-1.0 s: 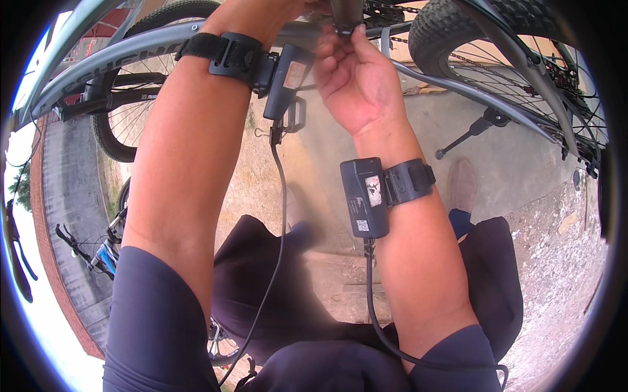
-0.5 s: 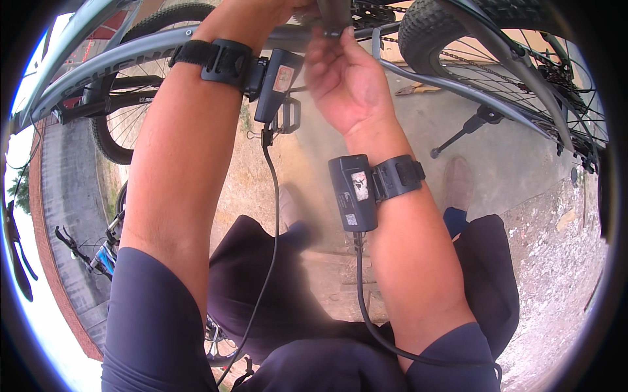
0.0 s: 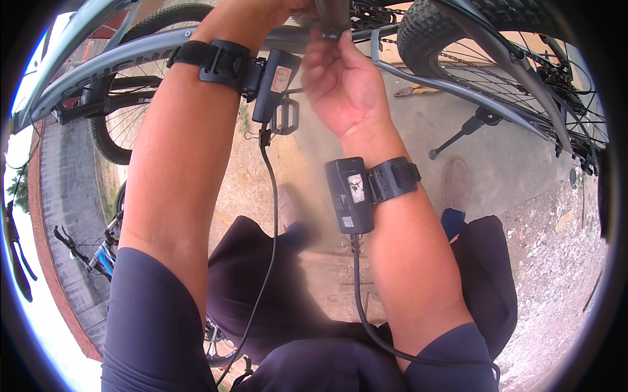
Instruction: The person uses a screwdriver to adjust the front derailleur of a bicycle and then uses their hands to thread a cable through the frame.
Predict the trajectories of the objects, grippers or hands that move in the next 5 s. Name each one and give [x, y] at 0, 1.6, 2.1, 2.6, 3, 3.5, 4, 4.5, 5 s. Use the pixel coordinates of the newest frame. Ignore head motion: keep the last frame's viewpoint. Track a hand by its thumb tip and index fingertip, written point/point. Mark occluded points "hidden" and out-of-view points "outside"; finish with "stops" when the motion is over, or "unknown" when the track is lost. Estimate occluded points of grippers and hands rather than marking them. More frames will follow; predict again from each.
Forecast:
left hand: outside outside outside outside outside [312, 5]/[316, 4] outside outside [251, 80]/[260, 73]
right hand: [350, 30]/[321, 36] [349, 30]/[315, 37] [345, 33]/[314, 42] [347, 31]/[315, 40] [347, 32]/[316, 40] [355, 38]/[329, 46] [354, 29]/[352, 17] [351, 32]/[349, 17] [369, 95]/[366, 86]

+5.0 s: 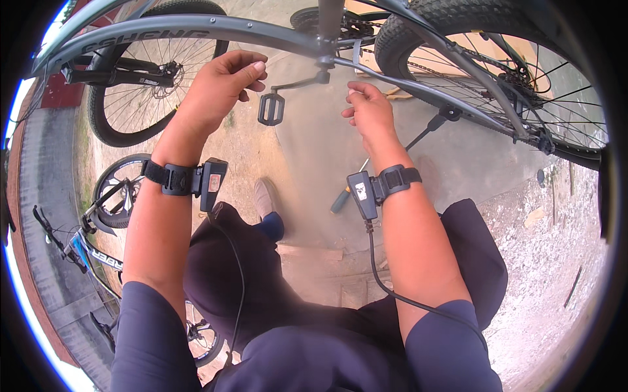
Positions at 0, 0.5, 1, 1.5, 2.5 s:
left hand: [262, 64]/[267, 62] [215, 178]/[222, 171] [159, 169]/[170, 156] [189, 284]/[193, 278] [295, 327]/[299, 327]
right hand: [350, 92]/[348, 86] [369, 175]/[370, 174] [340, 155]/[343, 151] [294, 161]/[301, 140] [253, 178]/[263, 158]

